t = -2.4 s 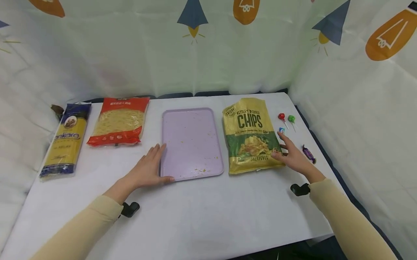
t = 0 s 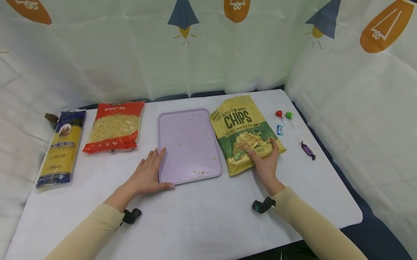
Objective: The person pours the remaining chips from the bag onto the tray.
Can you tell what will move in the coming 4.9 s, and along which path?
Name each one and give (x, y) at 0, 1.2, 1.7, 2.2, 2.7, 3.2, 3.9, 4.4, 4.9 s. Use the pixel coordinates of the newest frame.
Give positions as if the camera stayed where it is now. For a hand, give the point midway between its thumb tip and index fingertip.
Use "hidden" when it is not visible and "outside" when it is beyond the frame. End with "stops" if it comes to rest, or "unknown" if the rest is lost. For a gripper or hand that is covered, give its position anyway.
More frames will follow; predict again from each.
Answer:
yellow and green chips bag: (244, 134) (260, 126) (251, 124) (233, 130) (228, 130) (222, 132) (220, 129) (221, 126) (219, 131)
right hand: (256, 144) (274, 134) (269, 129) (252, 124) (245, 120) (241, 121) (237, 117) (237, 115) (237, 118)

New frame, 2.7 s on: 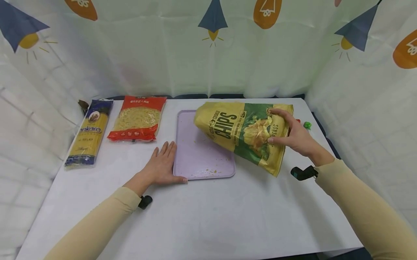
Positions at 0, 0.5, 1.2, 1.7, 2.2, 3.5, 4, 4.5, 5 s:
yellow and green chips bag: (247, 134) (241, 135) (240, 131) (241, 128) (239, 133) (240, 132) (237, 123) (234, 117) (234, 115)
right hand: (265, 125) (260, 126) (257, 121) (257, 119) (257, 122) (257, 122) (252, 113) (249, 108) (248, 106)

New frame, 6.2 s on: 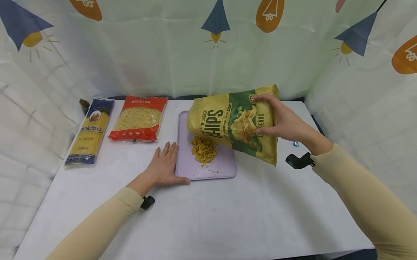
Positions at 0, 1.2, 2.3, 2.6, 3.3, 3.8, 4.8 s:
yellow and green chips bag: (235, 123) (236, 134) (243, 134) (240, 128) (242, 133) (242, 133) (240, 117)
right hand: (250, 114) (251, 127) (257, 122) (256, 116) (256, 119) (257, 121) (254, 104)

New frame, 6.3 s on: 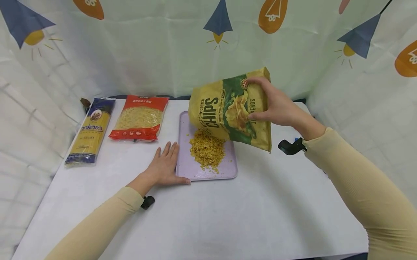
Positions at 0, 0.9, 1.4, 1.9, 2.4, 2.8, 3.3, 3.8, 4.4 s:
yellow and green chips bag: (232, 110) (237, 124) (248, 132) (249, 139) (247, 137) (248, 132) (244, 118) (241, 110) (232, 108)
right hand: (242, 99) (251, 110) (269, 116) (266, 125) (264, 124) (262, 117) (258, 102) (252, 94) (243, 90)

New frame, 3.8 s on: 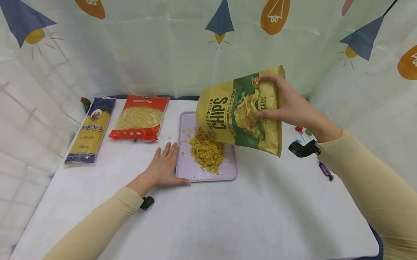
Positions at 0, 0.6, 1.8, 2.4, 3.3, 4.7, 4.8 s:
yellow and green chips bag: (242, 111) (233, 109) (243, 121) (240, 137) (243, 126) (239, 123) (239, 123)
right hand: (254, 95) (245, 91) (255, 103) (252, 118) (255, 108) (244, 91) (244, 91)

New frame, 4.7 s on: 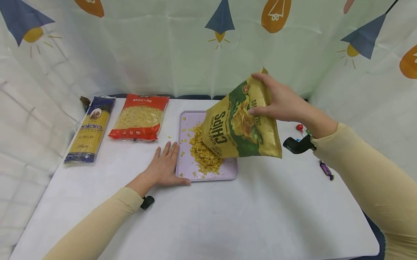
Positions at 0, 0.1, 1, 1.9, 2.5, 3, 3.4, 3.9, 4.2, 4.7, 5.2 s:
yellow and green chips bag: (240, 123) (240, 123) (242, 120) (240, 121) (241, 122) (245, 118) (245, 120) (243, 114) (244, 111) (243, 114) (244, 124)
right hand: (245, 90) (245, 90) (249, 91) (251, 90) (252, 94) (256, 89) (256, 94) (255, 98) (255, 98) (256, 98) (255, 105)

